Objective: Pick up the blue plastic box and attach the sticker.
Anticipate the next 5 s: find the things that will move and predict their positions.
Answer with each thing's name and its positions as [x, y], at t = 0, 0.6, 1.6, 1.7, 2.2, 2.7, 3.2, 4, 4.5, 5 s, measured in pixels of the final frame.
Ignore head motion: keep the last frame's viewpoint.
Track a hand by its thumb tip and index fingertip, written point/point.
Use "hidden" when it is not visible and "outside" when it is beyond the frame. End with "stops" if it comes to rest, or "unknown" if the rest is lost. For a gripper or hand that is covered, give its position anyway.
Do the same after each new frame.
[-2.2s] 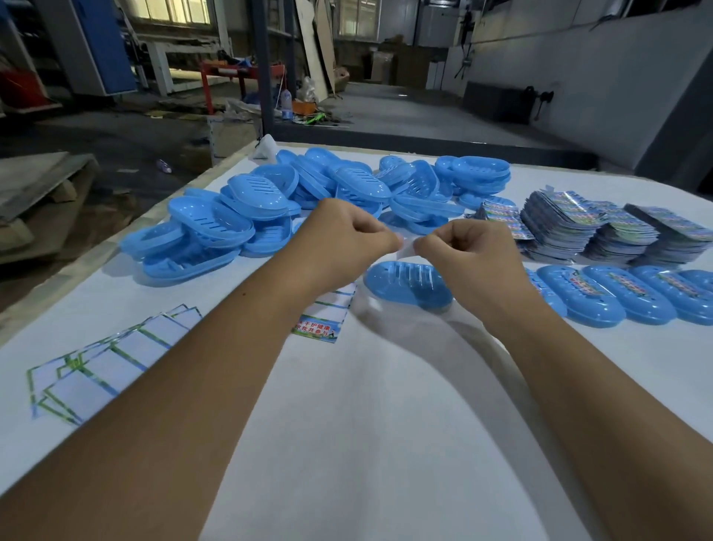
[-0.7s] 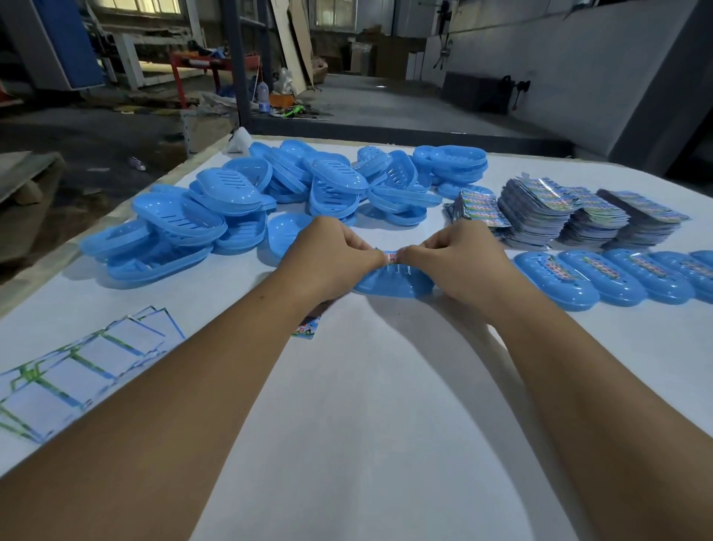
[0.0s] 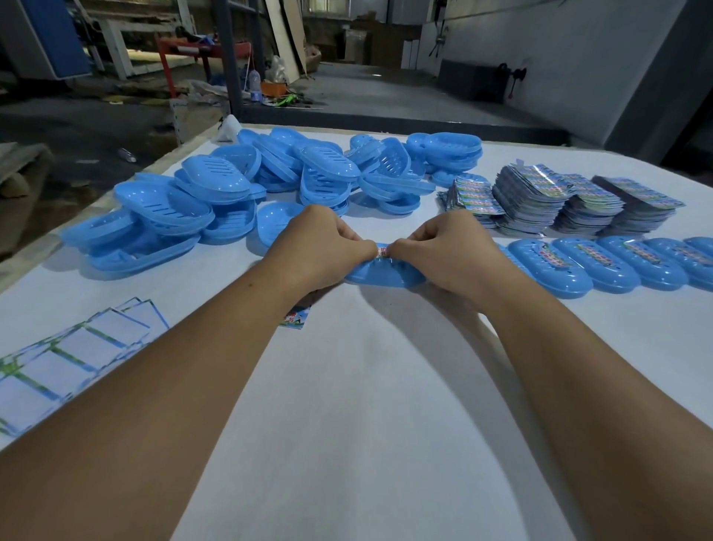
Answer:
blue plastic soap box: [384, 269] [386, 271] [381, 264] [381, 264] [375, 264] [407, 261] [443, 257] [468, 256] [491, 255] [491, 255]
blue plastic soap box: [278, 223] [278, 223] hidden hidden hidden hidden hidden [301, 221] [349, 203] [377, 232]
small colorful sticker: [382, 251] [383, 251] [382, 253] [382, 253] [375, 251] [414, 252] hidden hidden hidden hidden
left hand: [373, 247]/[360, 259] [379, 243]/[356, 261] [339, 196]/[330, 208] [341, 197]/[331, 207] [347, 199]/[336, 209] [351, 201]/[339, 209] [349, 205]/[338, 214] [295, 233]/[288, 225] [320, 164]/[320, 185] [325, 200]/[315, 235]
right hand: [388, 246]/[406, 263] [384, 244]/[410, 264] [400, 224]/[411, 230] [387, 235]/[405, 231] [374, 237]/[375, 227] [379, 267]/[399, 243] [423, 251]/[436, 234] [396, 238]/[401, 225] [360, 247]/[385, 166] [366, 258]/[379, 208]

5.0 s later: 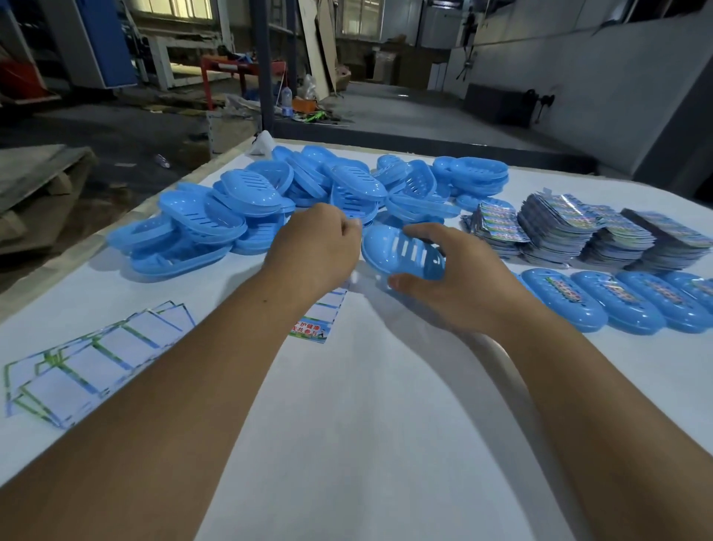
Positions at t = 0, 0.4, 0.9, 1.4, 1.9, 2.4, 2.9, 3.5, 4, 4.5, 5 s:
blue plastic soap box: [402, 253] [400, 278] [399, 278] [402, 280] stops
nearly empty sticker sheet: [320, 315] [310, 314] [344, 307] [373, 251] [415, 208] [413, 206] [409, 210] [379, 228] [360, 230] [319, 271] hidden
small colorful sticker: [311, 330] [301, 328] [350, 328] [376, 279] [410, 233] [408, 235] [407, 239] [411, 237] [415, 244] [406, 245] [405, 246]
left hand: [353, 219]/[341, 252] [350, 284]/[335, 256] [339, 271]/[349, 221] [365, 193]/[356, 161] [382, 219]/[388, 234] [397, 227]/[401, 244] [403, 231]/[408, 242] [348, 221]/[342, 242] [325, 221]/[319, 246] [294, 245]/[267, 248] [404, 233]/[403, 248]
right hand: [389, 278]/[404, 229] [392, 294]/[394, 253] [386, 280]/[392, 248] [376, 260]/[380, 232] [424, 215]/[440, 194] [418, 224]/[427, 235] [412, 227]/[412, 248] [429, 232]/[425, 253] [425, 235]/[423, 258] [424, 236]/[424, 257] [411, 236]/[420, 259]

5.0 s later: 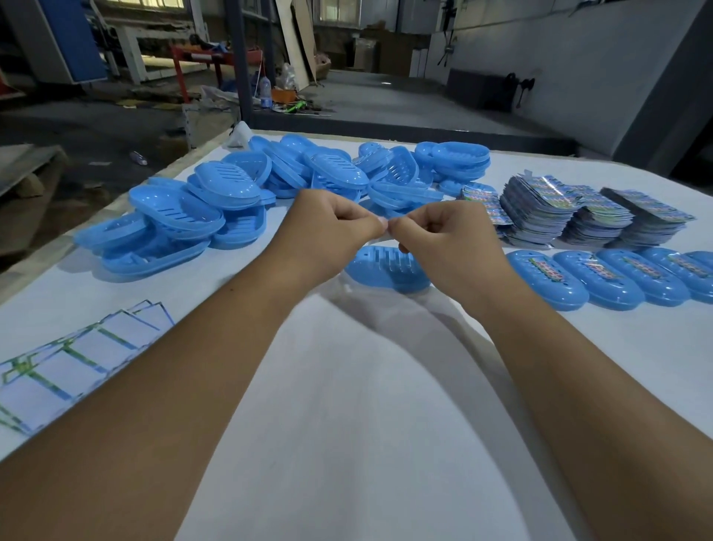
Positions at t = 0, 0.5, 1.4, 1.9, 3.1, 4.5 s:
blue plastic soap box: [388, 269] [388, 269] [388, 269] [394, 273] [397, 277] [423, 269]
small colorful sticker: [387, 232] [380, 220] [393, 237] [392, 254] hidden [424, 256]
left hand: [386, 220]/[385, 234] [384, 207]/[381, 220] [380, 233]/[374, 243] [386, 254]/[375, 261] [385, 241]/[370, 250] [373, 222]/[361, 223]
right hand: [393, 222]/[403, 245] [389, 209]/[381, 227] [412, 233]/[427, 254] [402, 249]/[417, 267] [401, 242]/[425, 255] [402, 254]/[418, 230]

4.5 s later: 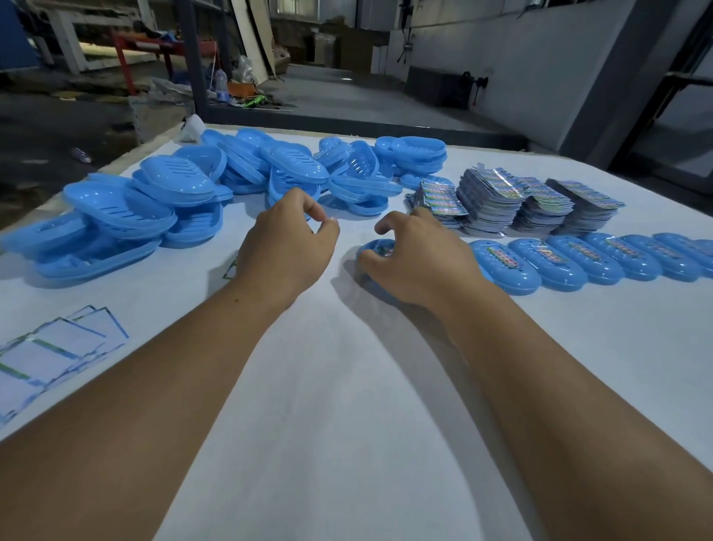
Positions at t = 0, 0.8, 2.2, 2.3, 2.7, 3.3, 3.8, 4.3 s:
blue plastic soap box: [381, 259] hidden hidden hidden [430, 270] stops
blue plastic soap box: [177, 176] [177, 176] [149, 170] [187, 167] [337, 205] [342, 248] [356, 266] [357, 264]
left hand: [332, 215]/[320, 217] [314, 227]/[310, 233] [141, 202]/[152, 163] [183, 191]/[192, 150] [340, 224]/[349, 180] [359, 282]/[346, 219] [374, 288]/[356, 256] [374, 278]/[354, 257]
right hand: [362, 246]/[378, 223] [395, 247]/[380, 223] [367, 247]/[355, 238] [365, 239]/[352, 228] [351, 217]/[347, 186] [366, 219]/[372, 240] [438, 217]/[439, 188] [458, 208]/[451, 217]

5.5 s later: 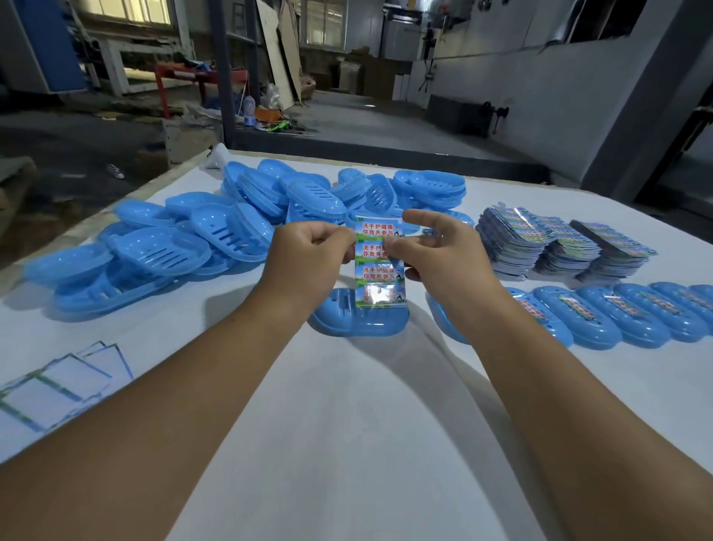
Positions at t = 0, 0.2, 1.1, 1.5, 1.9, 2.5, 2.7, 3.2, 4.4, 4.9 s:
colorful sticker sheet: [380, 262] [379, 266] [382, 281] [342, 292] [275, 307] [276, 327] stops
small colorful sticker: [378, 229] [376, 233] [374, 242] [381, 248] [381, 244] [366, 258] [368, 261] [364, 251] [363, 298] [363, 300]
left hand: [347, 229]/[358, 247] [345, 228]/[352, 249] [356, 234]/[359, 253] [322, 245]/[307, 268] [264, 262]/[239, 257] [367, 247]/[354, 261] [375, 251]/[370, 265] [372, 243]/[359, 253] [364, 295]/[334, 292] [363, 299]/[332, 294]
right hand: [385, 238]/[403, 213] [383, 241]/[399, 217] [383, 235]/[381, 255] [396, 240]/[394, 254] [392, 240]/[390, 252] [377, 251]/[386, 271] [377, 251]/[383, 269] [374, 237]/[364, 263] [366, 294]/[392, 310] [361, 301]/[384, 313]

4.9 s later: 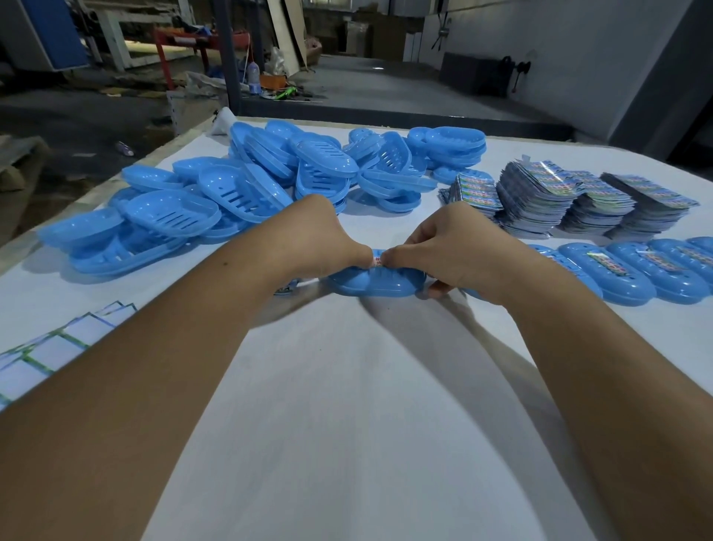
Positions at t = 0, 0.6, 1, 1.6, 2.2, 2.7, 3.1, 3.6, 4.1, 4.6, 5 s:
blue plastic soap box: [377, 278] [378, 279] [379, 280] [363, 271] [425, 268] [494, 267] hidden hidden hidden hidden hidden
blue plastic soap box: [322, 181] [322, 181] [322, 181] [322, 181] [322, 181] [322, 181] [322, 181] [322, 181] [317, 187] [320, 169] [344, 167]
left hand: [378, 257]/[346, 255] [373, 248]/[338, 251] [371, 243]/[344, 238] [343, 202]/[328, 214] [353, 215]/[332, 225] [352, 220]/[332, 231] [303, 206]/[295, 217] [318, 207]/[318, 200] [290, 201]/[309, 183] [310, 171]/[312, 177] [291, 163]/[299, 144]
right hand: [376, 259]/[401, 271] [382, 252]/[409, 271] [385, 247]/[416, 270] [360, 266]/[360, 238] [399, 249]/[443, 254] [461, 250]/[452, 222] [404, 243]/[391, 232] [386, 244]/[379, 234] [380, 245]/[376, 233] [381, 244]/[376, 234] [389, 216]/[397, 177]

